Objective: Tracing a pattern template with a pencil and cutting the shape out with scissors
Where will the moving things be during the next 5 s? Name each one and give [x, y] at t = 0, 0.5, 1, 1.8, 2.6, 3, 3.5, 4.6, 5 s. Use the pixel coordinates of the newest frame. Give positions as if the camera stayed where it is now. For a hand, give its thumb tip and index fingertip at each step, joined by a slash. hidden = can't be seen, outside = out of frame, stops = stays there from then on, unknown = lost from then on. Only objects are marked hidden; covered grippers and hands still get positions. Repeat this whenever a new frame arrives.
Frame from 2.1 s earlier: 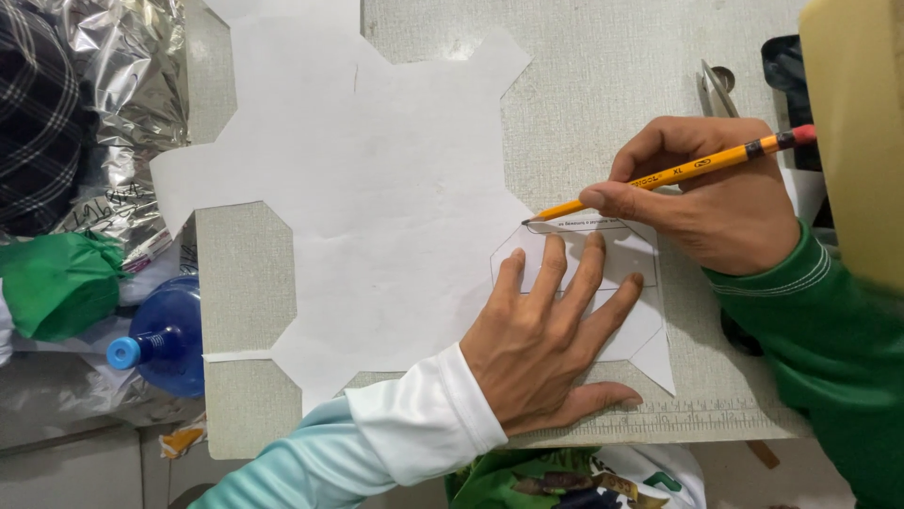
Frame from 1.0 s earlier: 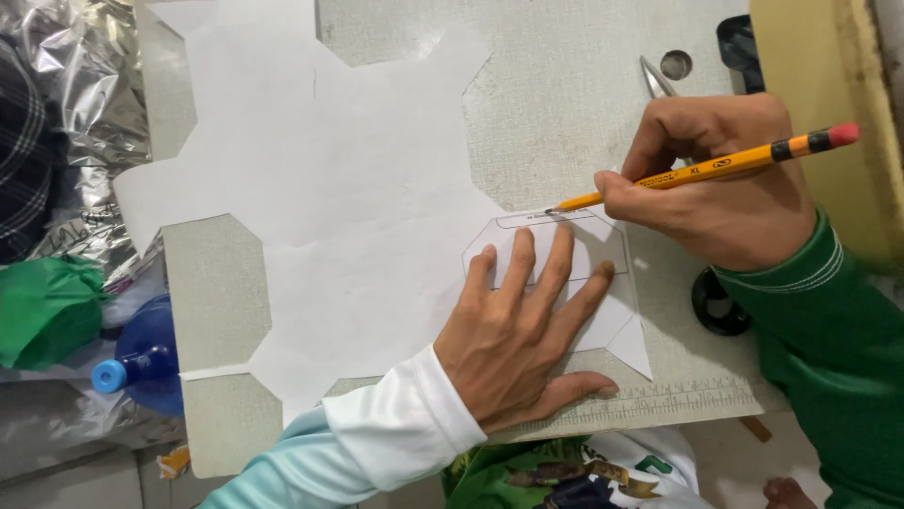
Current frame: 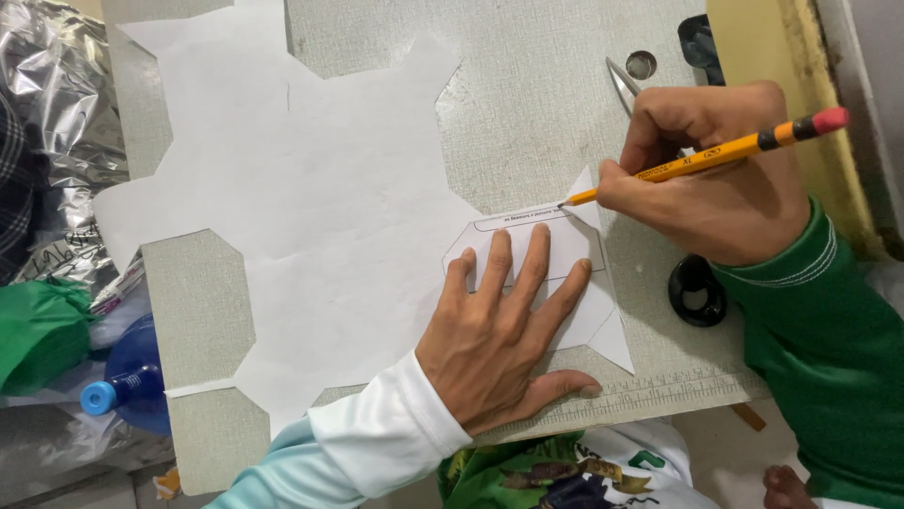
yellow pencil: [703, 160] [594, 214] [566, 241] [506, 263] [299, 243] [350, 256] [360, 283] [378, 286] [376, 311]
left hand: [599, 393]/[585, 262] [599, 390]/[582, 265] [524, 316]/[567, 272] [489, 233]/[492, 238] [341, 192]/[332, 195] [398, 230]/[399, 220] [422, 258]/[426, 253] [438, 258]/[442, 251] [429, 274]/[431, 278]
right hand: [601, 159]/[635, 177] [554, 226]/[537, 213] [559, 259]/[527, 249] [541, 267]/[541, 261] [565, 250]/[479, 282] stops

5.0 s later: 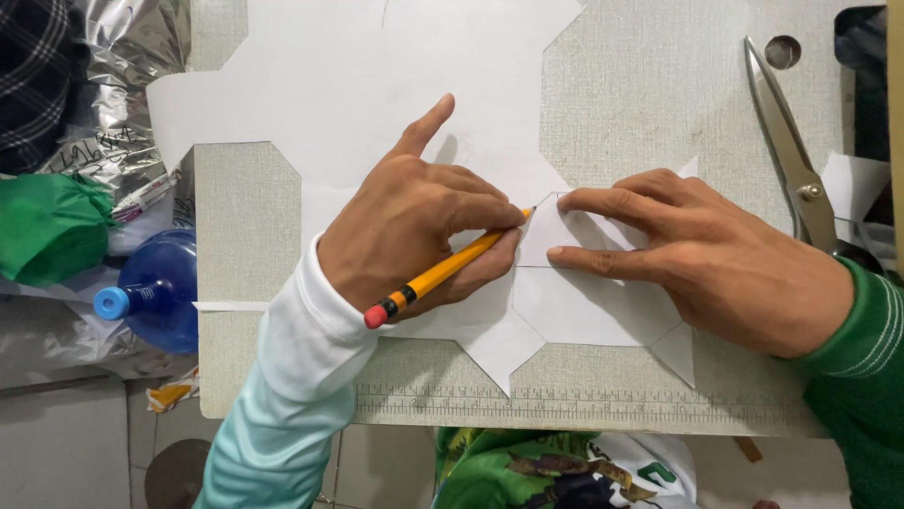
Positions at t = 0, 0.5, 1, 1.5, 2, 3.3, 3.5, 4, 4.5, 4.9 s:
yellow pencil: [451, 264] [441, 285] [441, 288] [401, 252] [437, 253] [500, 388] [502, 408] [415, 367] [514, 145] [503, 125]
small paper pattern template: [600, 232] [600, 232] [600, 232] [600, 232] [600, 232] [600, 232] [600, 232] [600, 232] [610, 202] [681, 131]
left hand: [518, 236]/[518, 240] [508, 248]/[504, 252] [499, 250]/[503, 250] [485, 199]/[478, 208] [479, 185]/[485, 159] [515, 298]/[524, 307] [514, 320]/[524, 322] [479, 268]/[477, 248] [537, 124]/[557, 76] [512, 109]/[548, 44]
right hand: [658, 245]/[554, 253] [652, 246]/[551, 250] [655, 248]/[550, 250] [659, 242]/[553, 252] [674, 243]/[558, 248] [649, 246]/[556, 257] [651, 248]/[554, 257] [653, 249]/[556, 255] [605, 285]/[570, 228] [744, 94]/[737, 39]

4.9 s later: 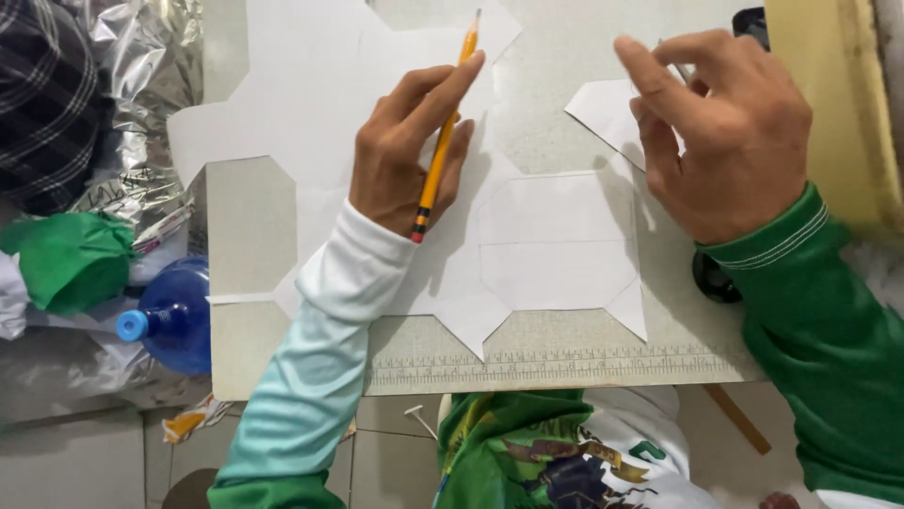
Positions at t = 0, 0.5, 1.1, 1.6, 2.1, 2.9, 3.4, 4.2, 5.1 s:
yellow pencil: [448, 127] [434, 159] [668, 91] [651, 131] stops
large white paper sheet with cutouts: [395, 163] [395, 163] [395, 163] [395, 163] [395, 163] [399, 184] [393, 193] [385, 193] [386, 197]
black-handled scissors: [720, 177] [720, 177] [720, 177] [725, 175] [741, 198] [795, 238] [802, 380] [740, 480] [812, 473]
left hand: [459, 116]/[472, 61] [503, 153]/[527, 171] [495, 154]/[484, 144] [490, 165]/[489, 151] [486, 163]/[487, 150] [516, 297]/[483, 241] [472, 333]/[455, 265] [487, 278]/[464, 215] [496, 288]/[467, 216]
right hand: [648, 90]/[626, 47] [543, 211]/[563, 164] [687, 162]/[717, 176] [736, 277]/[737, 246] [742, 303]/[766, 233] [761, 339]/[818, 240] [785, 493]/[809, 393] outside/[757, 490] [751, 491]/[786, 504]

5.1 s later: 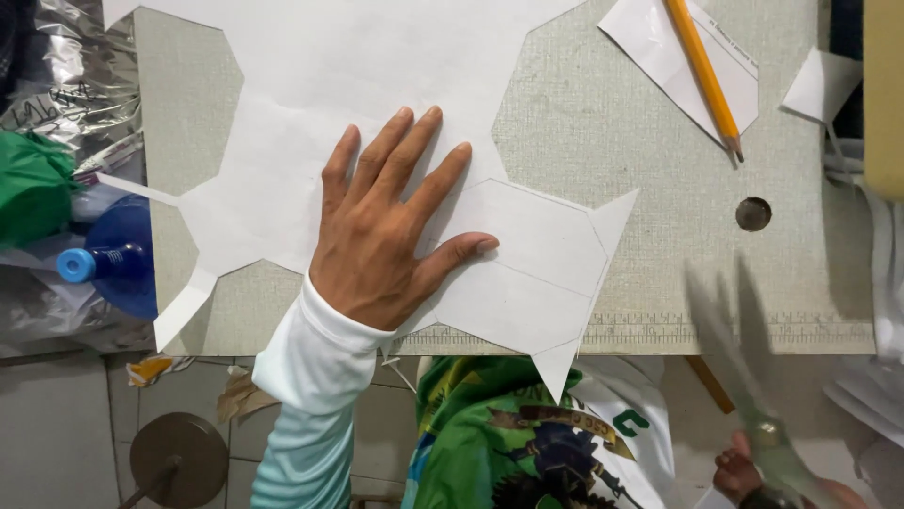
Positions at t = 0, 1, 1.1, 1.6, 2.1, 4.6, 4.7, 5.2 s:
large white paper sheet with cutouts: [367, 120] [366, 119] [366, 118] [345, 133] [351, 139] [364, 123] [370, 121] [385, 121]
black-handled scissors: [767, 431] [723, 401] [693, 387] [720, 374] [735, 403] [719, 362] [735, 379] [680, 438]
left hand: [494, 238]/[465, 150] [502, 331]/[488, 181] [488, 372]/[504, 188] [494, 337]/[483, 173] [462, 383]/[452, 140] outside/[672, 444] [557, 425]/[582, 276] [518, 366]/[567, 290]
right hand: [708, 446]/[737, 458] [706, 469]/[718, 467] [700, 416]/[706, 415] [754, 370]/[746, 365] [751, 448]/[721, 420] [701, 468]/[717, 365] [743, 494]/[738, 388] outside/[701, 445]

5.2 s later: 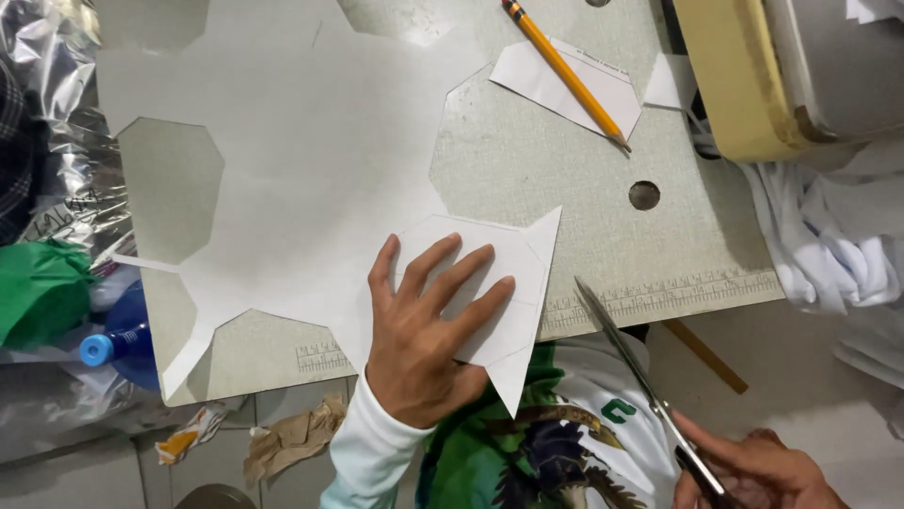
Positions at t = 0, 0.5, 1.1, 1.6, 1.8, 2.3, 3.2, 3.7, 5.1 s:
large white paper sheet with cutouts: [328, 177] [326, 171] [329, 162] [331, 160] [328, 159] [332, 160] [333, 162] [336, 162] [342, 157]
black-handled scissors: [660, 407] [651, 407] [640, 397] [643, 387] [642, 384] [641, 388] [642, 390] [641, 386] [652, 412]
left hand: [481, 357]/[507, 285] [484, 338]/[512, 293] [476, 319]/[512, 287] [474, 320]/[512, 285] [479, 320]/[512, 283] [478, 321]/[514, 285] [479, 316]/[515, 286] stops
right hand: outside/[684, 412] outside/[673, 413] [668, 462]/[656, 400] [666, 456]/[664, 382] [670, 464]/[668, 379] [669, 462]/[664, 385] [672, 473]/[664, 390] [668, 468]/[667, 385] [725, 493]/[682, 422]

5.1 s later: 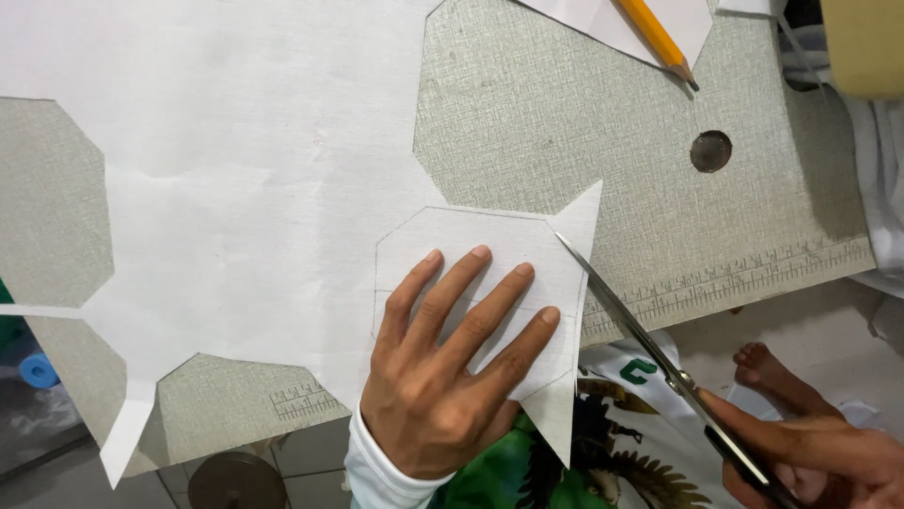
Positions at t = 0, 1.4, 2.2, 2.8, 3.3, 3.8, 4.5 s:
large white paper sheet with cutouts: [266, 173] [278, 162] [258, 201] [238, 218] [177, 324] [247, 379] [280, 357]
black-handled scissors: [681, 383] [667, 377] [788, 342] [738, 353] [695, 363] [691, 315] [706, 342]
left hand: [514, 361]/[551, 313] [533, 351]/[558, 312] [608, 487]/[583, 338] [438, 365]/[402, 269] [438, 341]/[388, 262] [471, 297]/[430, 183] [509, 326]/[415, 313]
right hand: [768, 469]/[716, 393] [752, 437]/[727, 381] [799, 403]/[754, 362] unknown

